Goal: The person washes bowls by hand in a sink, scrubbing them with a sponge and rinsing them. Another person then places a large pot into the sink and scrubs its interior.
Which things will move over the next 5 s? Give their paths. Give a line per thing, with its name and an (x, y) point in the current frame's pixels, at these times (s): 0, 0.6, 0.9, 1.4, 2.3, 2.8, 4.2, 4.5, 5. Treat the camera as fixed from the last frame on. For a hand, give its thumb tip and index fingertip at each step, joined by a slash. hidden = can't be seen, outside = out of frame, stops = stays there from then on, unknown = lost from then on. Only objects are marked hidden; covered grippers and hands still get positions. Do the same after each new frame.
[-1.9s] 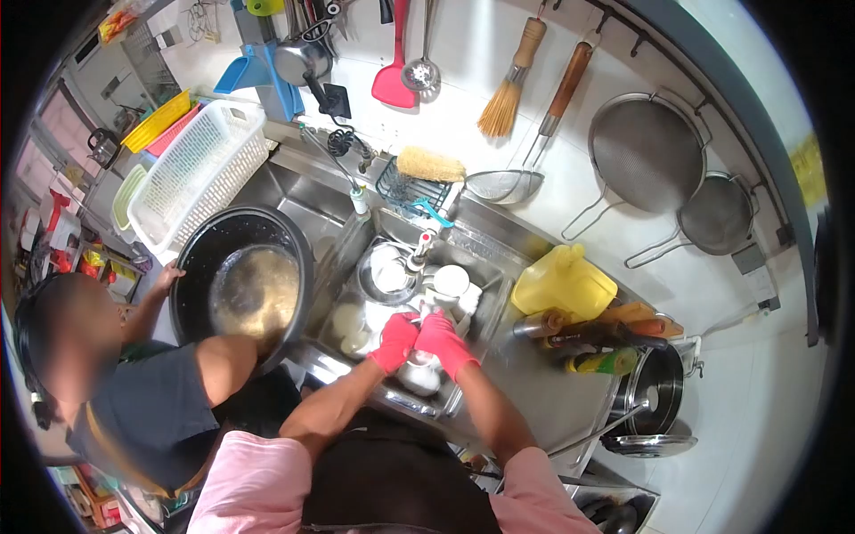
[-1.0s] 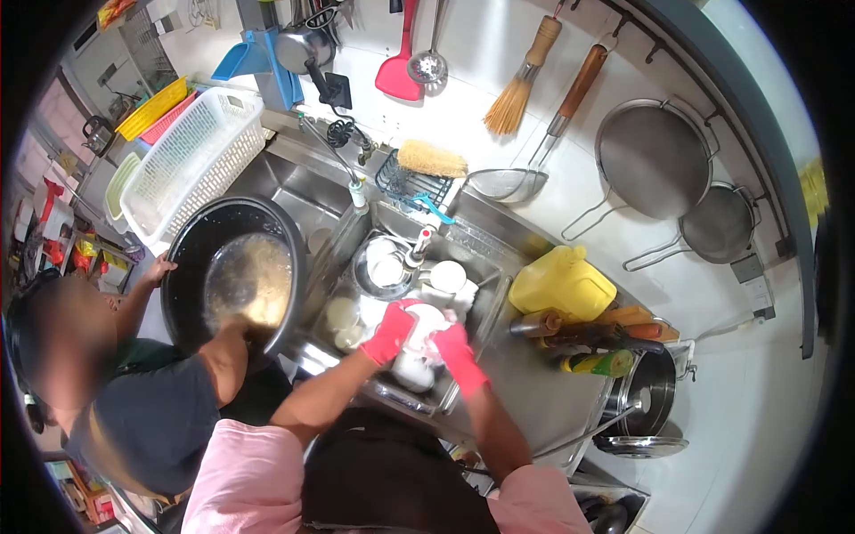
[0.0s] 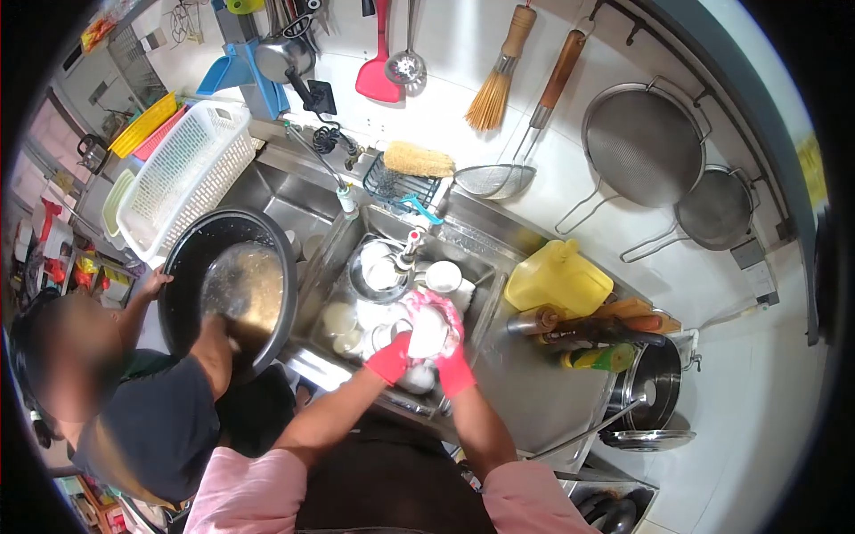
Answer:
soapy pink sponge cloth: (438, 307) (450, 316) (438, 311) (443, 312) (426, 315) (418, 318) (433, 328) (432, 329) (437, 312)
small white bowl: (426, 332) (421, 323) (414, 325) (411, 323) (413, 325) (408, 328) (411, 324) (415, 315) (423, 337)
left hand: (425, 328)/(423, 318) (408, 315)/(400, 300) (423, 319)/(433, 315) (417, 324)/(424, 327) (407, 314)/(405, 309) (407, 312)/(407, 311) (402, 319)/(406, 304) (402, 316)/(395, 302) (417, 340)/(419, 341)
right hand: (447, 305)/(430, 291) (447, 307)/(445, 296) (435, 311)/(435, 294) (441, 313)/(448, 291) (417, 318)/(426, 325) (407, 326)/(413, 320) (425, 331)/(421, 324) (419, 328)/(419, 327) (429, 314)/(422, 310)

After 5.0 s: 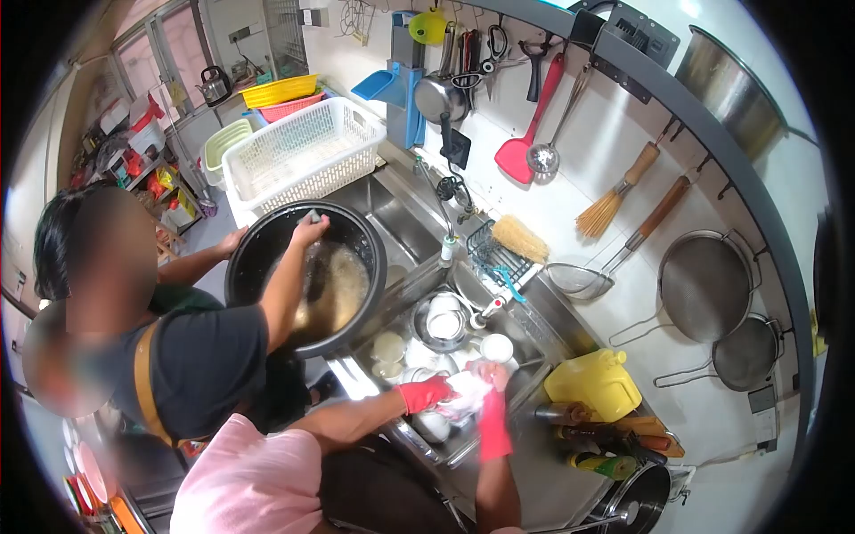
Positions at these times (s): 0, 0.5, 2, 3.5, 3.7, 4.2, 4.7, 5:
soapy pink sponge cloth: (489, 375) (493, 392) (467, 393) (473, 395) (474, 400) (474, 401) (468, 413) (464, 412)
small white bowl: (465, 392) (472, 395) (401, 259) (396, 272) stops
small white cup: (445, 324) (445, 324) (445, 324) (451, 336) (427, 331) (421, 335) (439, 324) (441, 329)
left hand: (459, 393)/(459, 394) (473, 385)/(472, 386) (403, 272)/(397, 268) (442, 325)/(434, 316) (425, 320)/(419, 316) (420, 324)/(415, 323) (448, 331)/(435, 314) (457, 340)/(454, 321)
right hand: (482, 374)/(476, 369) (472, 385)/(467, 378) (463, 394)/(467, 387) (467, 391)/(465, 392) (468, 397)/(469, 396) (470, 400)/(473, 392) (466, 409)/(465, 401) (459, 413)/(461, 405)

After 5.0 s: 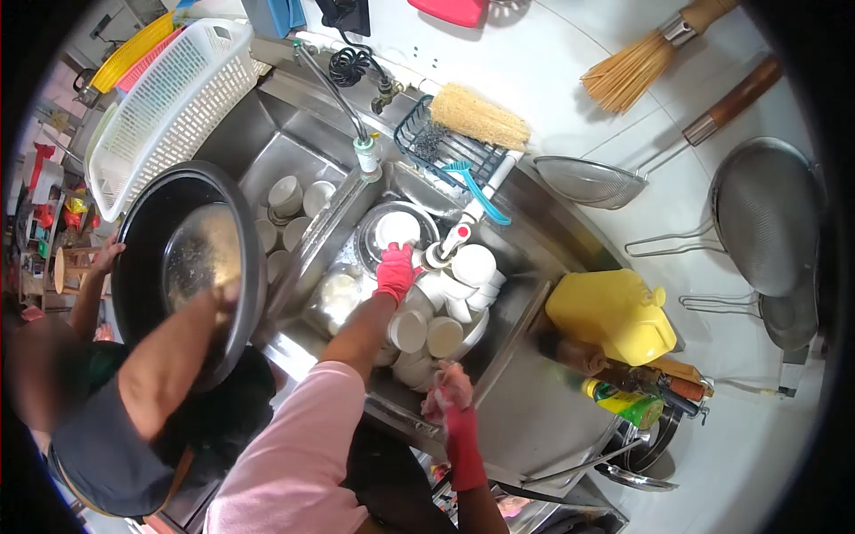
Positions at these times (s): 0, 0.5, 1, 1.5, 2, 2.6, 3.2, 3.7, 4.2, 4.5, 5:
soapy pink sponge cloth: (448, 388) (439, 383) (439, 388) (434, 362) (429, 328) (428, 328) (452, 329) (444, 348) (446, 372) (449, 369) (459, 392)
small white bowl: hidden hidden (349, 324) (352, 287) (412, 330) (416, 334) (426, 353) (433, 352) (437, 343) (440, 333) (442, 359)
left hand: (420, 270)/(409, 244) (363, 263)/(359, 262) (340, 305)/(337, 303) (344, 278)/(341, 264) (408, 309)/(404, 299) (423, 316)/(427, 319) (426, 339)/(425, 326) (427, 333)/(426, 322) (424, 333)/(433, 317) (421, 324)/(425, 304) (436, 344)/(448, 327)
right hand: (441, 394)/(442, 376) (431, 387)/(432, 376) (432, 391)/(436, 375) (425, 380)/(432, 363) (429, 322)/(438, 323) (422, 329)/(429, 329) (436, 330)/(449, 326) (433, 345)/(432, 333) (441, 361)/(450, 341) (437, 355)/(444, 346) (449, 376)/(453, 356)

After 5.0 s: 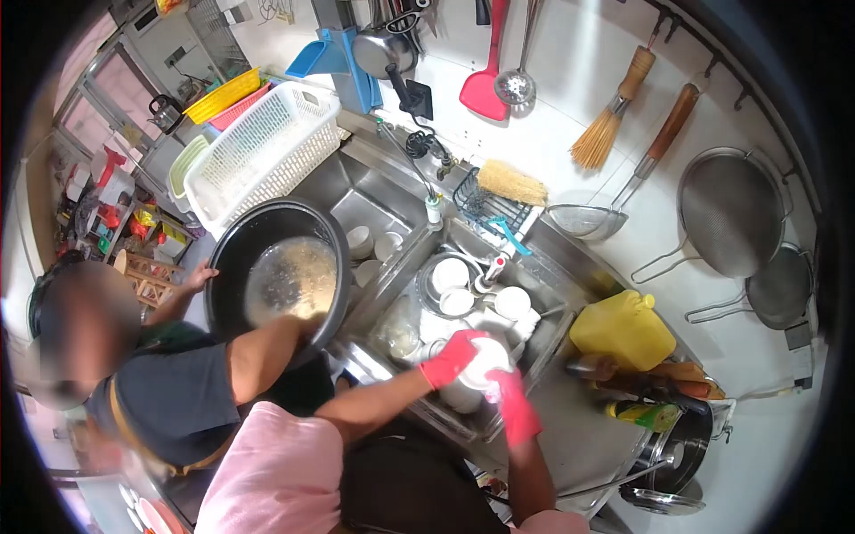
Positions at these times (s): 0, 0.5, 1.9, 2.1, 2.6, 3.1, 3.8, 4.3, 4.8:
soapy pink sponge cloth: (496, 386) (500, 351) (484, 345) (489, 342) (487, 372) (483, 381) (487, 358) (488, 364) (454, 362)
small white bowl: (484, 362) (478, 360) (471, 370) (472, 363) (464, 361) (471, 353) (416, 283) (358, 276) (369, 271)
left hand: (479, 350)/(489, 337) (475, 356)/(474, 351) (486, 379)/(493, 379) (481, 368)/(486, 363) (464, 348)/(451, 341) (461, 341)/(460, 329) (413, 290)/(412, 287) (353, 293)/(348, 286) (360, 244)/(362, 239)
right hand: (489, 371)/(492, 358) (493, 343)/(495, 339) (476, 347)/(473, 333) (497, 334)/(484, 327) (487, 350)/(475, 346) (484, 359)/(478, 357) (485, 343)/(489, 342) (473, 366)/(483, 350) (454, 353)/(459, 341)

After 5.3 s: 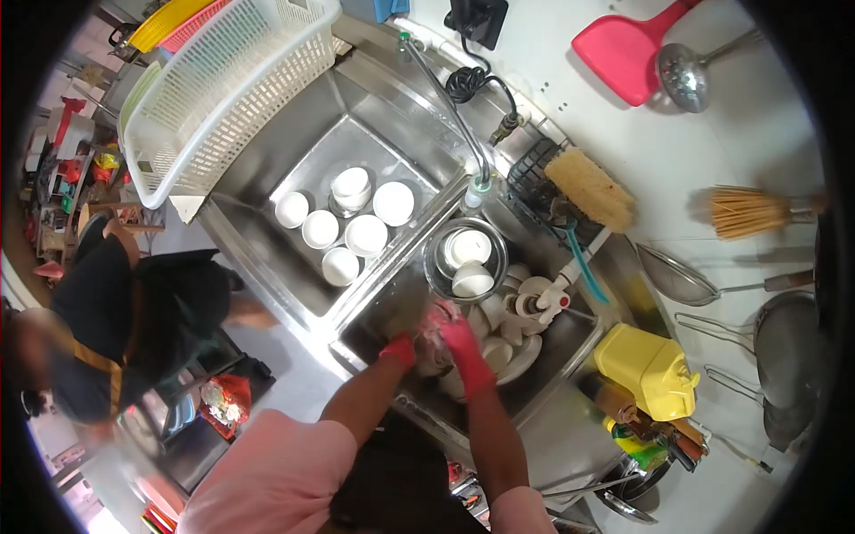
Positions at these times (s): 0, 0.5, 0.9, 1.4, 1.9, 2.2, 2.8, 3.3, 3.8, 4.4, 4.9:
soapy pink sponge cloth: (436, 330) (418, 304) (479, 327) (492, 358) (468, 369) (469, 360) (494, 350) (497, 376) (486, 397) (486, 399) (507, 393)
small white bowl: (399, 328) (410, 310) (419, 293) (460, 335) (464, 378) (460, 377) (474, 375) (473, 392) (494, 367) (497, 375) (483, 368)
left hand: (416, 351)/(410, 344) (405, 310)/(398, 303) (415, 296)/(417, 287) (455, 317)/(440, 299) (476, 361)/(466, 355) (469, 348)/(466, 344) (482, 355)/(472, 341) (481, 362)/(480, 355) (474, 350)/(479, 335) (481, 364)/(488, 343) (483, 363)/(487, 363)
right hand: (434, 318)/(439, 308) (413, 302)/(413, 290) (473, 329)/(480, 315) (496, 354)/(493, 345) (461, 377)/(458, 368) (457, 365)/(459, 359) (481, 346)/(487, 338) (483, 386)/(481, 368) (487, 388)/(488, 379) (491, 387)/(488, 381) (495, 392)/(515, 371)

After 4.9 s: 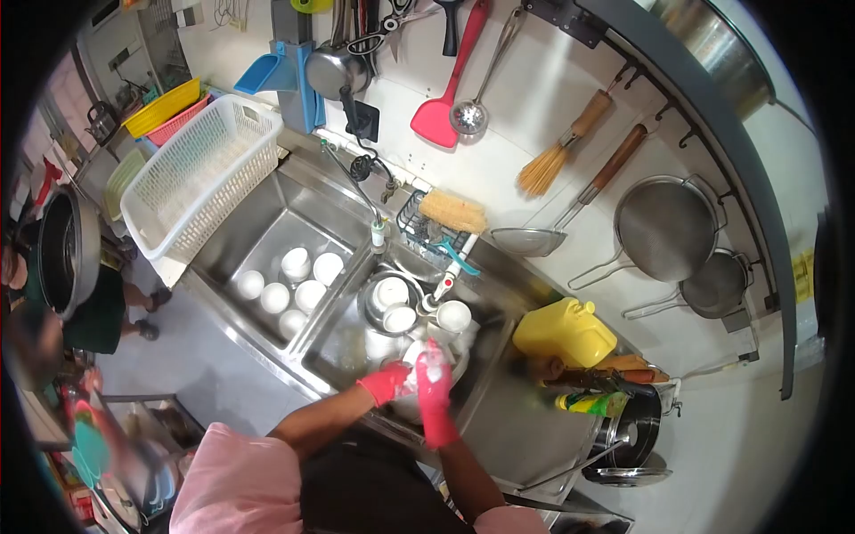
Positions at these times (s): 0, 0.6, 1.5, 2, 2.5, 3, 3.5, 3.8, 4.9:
soapy pink sponge cloth: (430, 359) (436, 372) (445, 361) (453, 401) (472, 407) (458, 391) (464, 400) (465, 395) (445, 411)
small white bowl: (415, 363) (406, 368) (424, 373) (437, 373) (453, 399) (453, 396) (446, 386) (442, 396) (426, 414)
left hand: (415, 361)/(420, 363) (410, 371)/(417, 386) (420, 381)/(421, 375) (432, 366)/(427, 359) (475, 370)/(478, 362) (464, 373)/(461, 367) (444, 369)/(446, 368) (450, 374)/(451, 377) (414, 396)/(411, 395)
right hand: (420, 359)/(431, 342) (427, 359)/(428, 359) (446, 354)/(432, 347) (467, 381)/(457, 379) (459, 401)/(455, 392) (443, 385)/(443, 375) (451, 393)/(449, 382) (452, 395)/(449, 381) (442, 408)/(438, 398)

